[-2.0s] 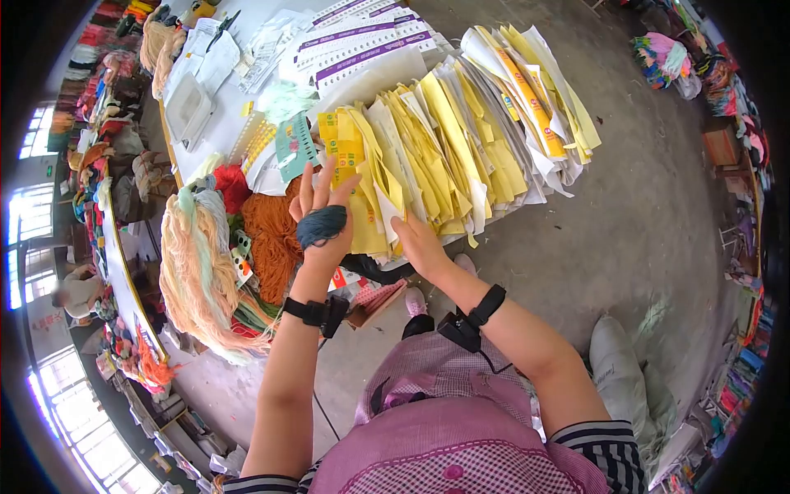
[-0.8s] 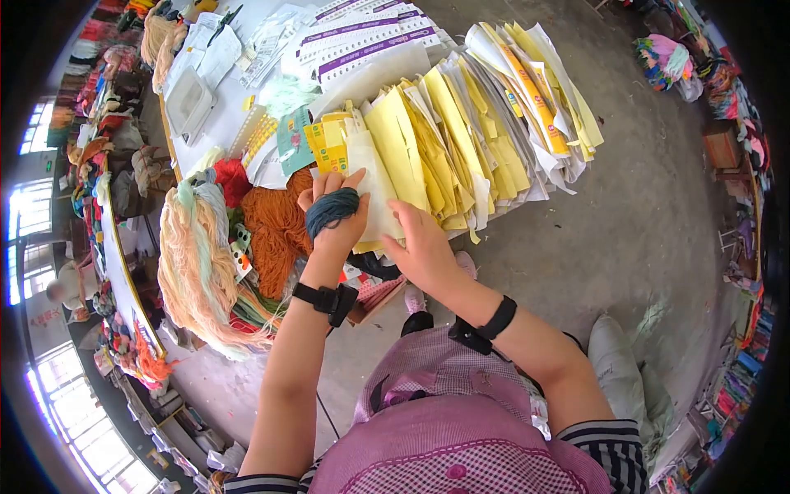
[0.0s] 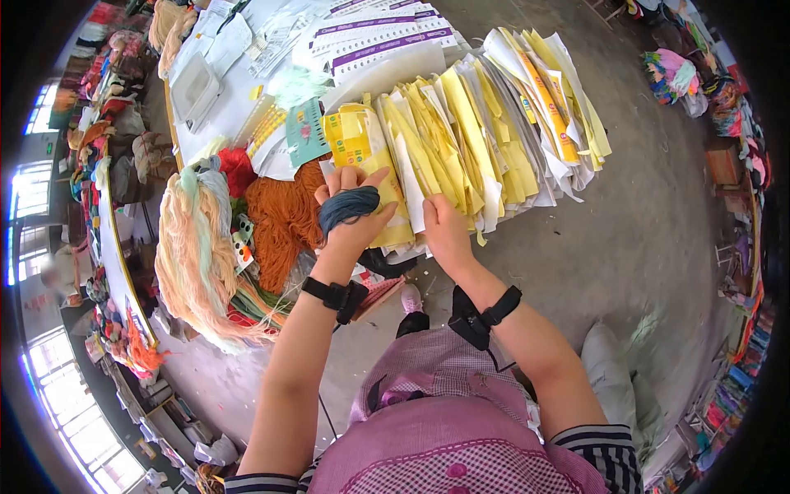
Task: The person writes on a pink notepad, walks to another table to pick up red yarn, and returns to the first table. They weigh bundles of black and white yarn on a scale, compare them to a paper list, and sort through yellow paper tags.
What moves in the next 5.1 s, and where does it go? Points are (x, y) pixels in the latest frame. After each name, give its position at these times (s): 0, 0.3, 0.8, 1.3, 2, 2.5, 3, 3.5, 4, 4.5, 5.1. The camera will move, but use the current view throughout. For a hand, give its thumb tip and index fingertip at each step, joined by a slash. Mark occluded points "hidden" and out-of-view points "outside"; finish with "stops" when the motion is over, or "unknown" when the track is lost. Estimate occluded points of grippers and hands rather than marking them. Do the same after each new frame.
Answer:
dark teal yarn bundle: (348, 207) (350, 212) (352, 213) (350, 213) (349, 205) (350, 192) (348, 192) (349, 196) (290, 359) (243, 455) (187, 399)
small white number label: hidden hidden hidden hidden hidden (389, 172) (385, 171) (398, 154) (307, 393) (229, 465) (142, 360)
left hand: (391, 209)/(385, 169) (385, 207)/(395, 171) (383, 206)/(389, 196) (381, 208)/(384, 197) (385, 195)/(383, 192) (386, 182)/(382, 175) (384, 180)/(380, 175) (381, 183)/(378, 178) (316, 362)/(330, 353) (239, 451)/(247, 450) (173, 385)/(183, 387)
right hand: (424, 201)/(423, 205) (428, 202)/(433, 206) (435, 204)/(436, 209) (430, 209)/(435, 203) (407, 175)/(400, 163) (395, 179)/(392, 167) (391, 172)/(395, 174) (420, 158)/(423, 160) (343, 370)/(343, 365) (238, 454)/(234, 453) (148, 358)/(147, 354)

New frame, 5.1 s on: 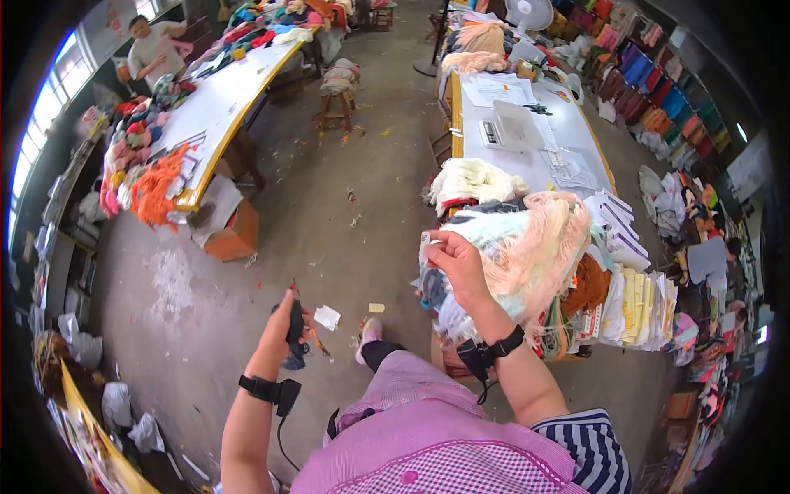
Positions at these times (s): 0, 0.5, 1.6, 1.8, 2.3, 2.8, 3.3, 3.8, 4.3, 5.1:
dark teal yarn bundle: (295, 331) (285, 178) (417, 49) (433, 47) (452, 44) (452, 49) (449, 48) (448, 47) (446, 32) (433, 6)
small white number label: (431, 240) (438, 153) (456, 155) stops
left hand: (295, 295)/(306, 312) (271, 151)/(279, 154) (419, 45)/(419, 49) (432, 41)/(435, 46) (452, 39)/(462, 48) (453, 44)/(463, 53) (452, 43)/(460, 56) (452, 41)/(455, 53) (446, 26)/(448, 34) (431, 5)/(430, 4)
right hand: (426, 247)/(425, 241) (438, 148)/(439, 151) (457, 156)/(460, 161) (456, 157)/(459, 161) (467, 140)/(472, 144) (447, 54)/(455, 58) (444, 46)/(443, 51) (444, 48)/(446, 53) (446, 34)/(445, 36) (435, 8)/(436, 11)

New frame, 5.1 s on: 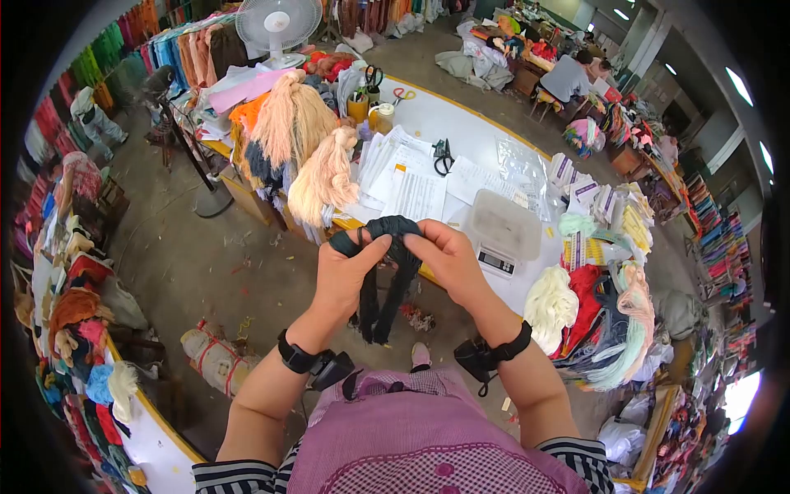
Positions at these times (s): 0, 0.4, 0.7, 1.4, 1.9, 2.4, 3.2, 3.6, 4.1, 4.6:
dark teal yarn bundle: (386, 237) (362, 257) (337, 272) (305, 305) (260, 319) (283, 276) (332, 251) (310, 247) (257, 330) (251, 360)
left hand: (384, 242)/(382, 244) (322, 227)/(337, 239) (263, 260)/(268, 278) (215, 293)/(221, 306) (193, 282)/(219, 283) (257, 248)/(289, 271) (314, 219)/(349, 221) (320, 263)/(328, 258) (250, 328)/(263, 334) (242, 363)/(259, 368)
right hand: (408, 243)/(403, 241) (409, 218)/(400, 221) (430, 190)/(426, 201) (470, 81)/(471, 94) (437, 102)/(437, 114) (305, 211)/(297, 267) (352, 243)/(353, 248) (323, 259)/(317, 254) (266, 314)/(254, 316) (259, 348)/(251, 351)

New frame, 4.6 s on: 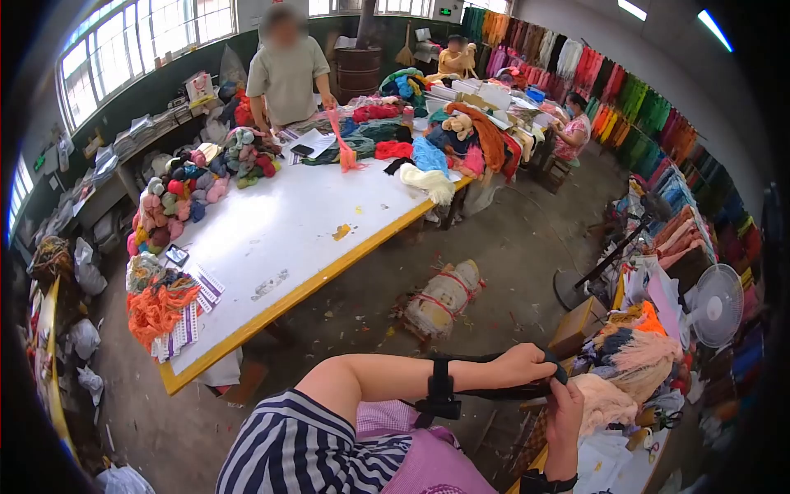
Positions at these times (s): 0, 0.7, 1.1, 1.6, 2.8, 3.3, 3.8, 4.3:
dark teal yarn bundle: (548, 373) (559, 385) (556, 385) (531, 384) (378, 297) (445, 358) (521, 414) (567, 450)
left hand: (556, 369)/(537, 377) (562, 389)/(553, 390) (563, 386)/(555, 386) (560, 360)/(558, 372) (389, 247)/(384, 252) (474, 332)/(468, 334) (547, 397)/(541, 404) (579, 437)/(574, 447)
right hand: (556, 381)/(551, 373) (565, 395)/(561, 389) (569, 394)/(566, 389) (577, 394)/(573, 393) unknown

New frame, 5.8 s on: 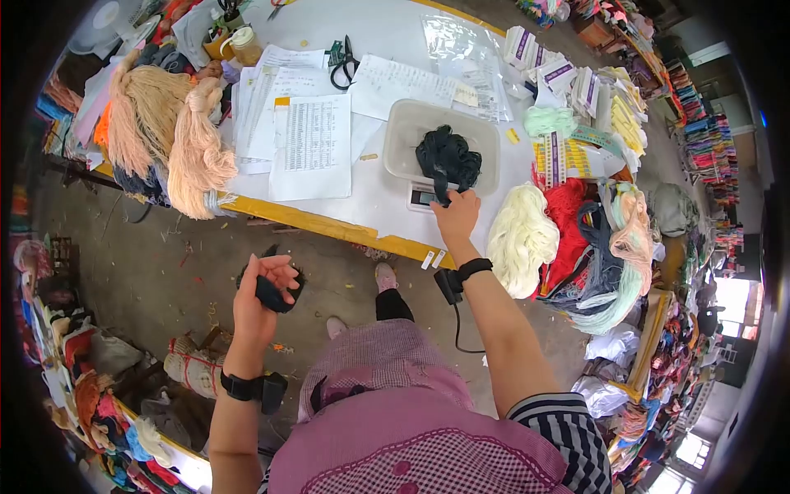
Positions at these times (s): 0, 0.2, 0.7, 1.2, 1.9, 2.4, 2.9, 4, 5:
dark teal yarn bundle: (274, 289) (266, 283) (238, 320) (221, 332) (178, 362) (176, 389) (203, 331) (312, 289) (236, 319)
smaller dark teal yarn hank: (447, 161) (445, 163) (312, 288) (280, 337) (278, 229) (291, 236) (268, 291) hidden (306, 268)
small white number label: (466, 269) (466, 269) (466, 269) (466, 269) (466, 269) (466, 269) (466, 269) (466, 269) (281, 301)
left hand: (251, 257)/(284, 259) (264, 263)/(282, 268) (274, 333)/(302, 311) (249, 358)/(251, 357) (148, 375)/(154, 366) (137, 386)/(141, 387) (234, 333)/(238, 333) (331, 304)/(329, 299) (283, 321)/(241, 254)
right hand: (434, 204)/(447, 194) (422, 209)/(432, 199) (299, 365)/(296, 342) (277, 368)/(273, 345) (335, 173)/(327, 188) (312, 192)/(310, 207) (238, 306)/(241, 318) (414, 273)/(414, 275) (306, 302)/(309, 312)

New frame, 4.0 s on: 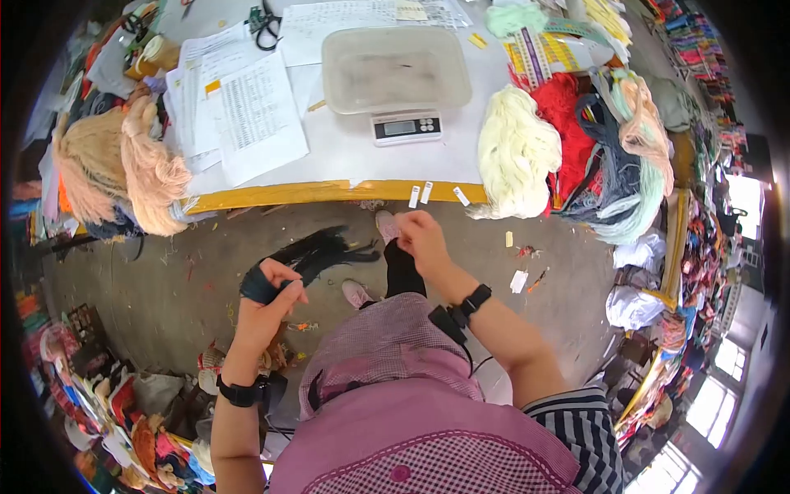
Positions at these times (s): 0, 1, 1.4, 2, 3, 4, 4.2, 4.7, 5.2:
dark teal yarn bundle: (272, 274) (210, 289) (158, 319) (153, 361) (241, 356) (187, 308) (183, 306) (146, 282) (159, 224)
smaller dark teal yarn hank: hidden (280, 224) (248, 292) (237, 257) (481, 237) (626, 133) stops
small white number label: (462, 195) (205, 322) (166, 434) (195, 441) hidden hidden hidden hidden hidden
left hand: (296, 284)/(294, 279) (219, 332)/(154, 274) (162, 429)/(126, 358) (183, 465)/(160, 457) (181, 380)/(201, 376) (136, 351)/(182, 331) (97, 388)/(167, 377) (69, 318)/(95, 258) (130, 246)/(126, 240)
right hand: (398, 218)/(400, 219) (230, 306)/(241, 315) (167, 441)/(165, 425) (183, 433)/(200, 424) (581, 443)/(566, 432) (361, 150)/(328, 90) (196, 350)/(149, 314) (120, 267)/(158, 324) (114, 258)/(118, 225)

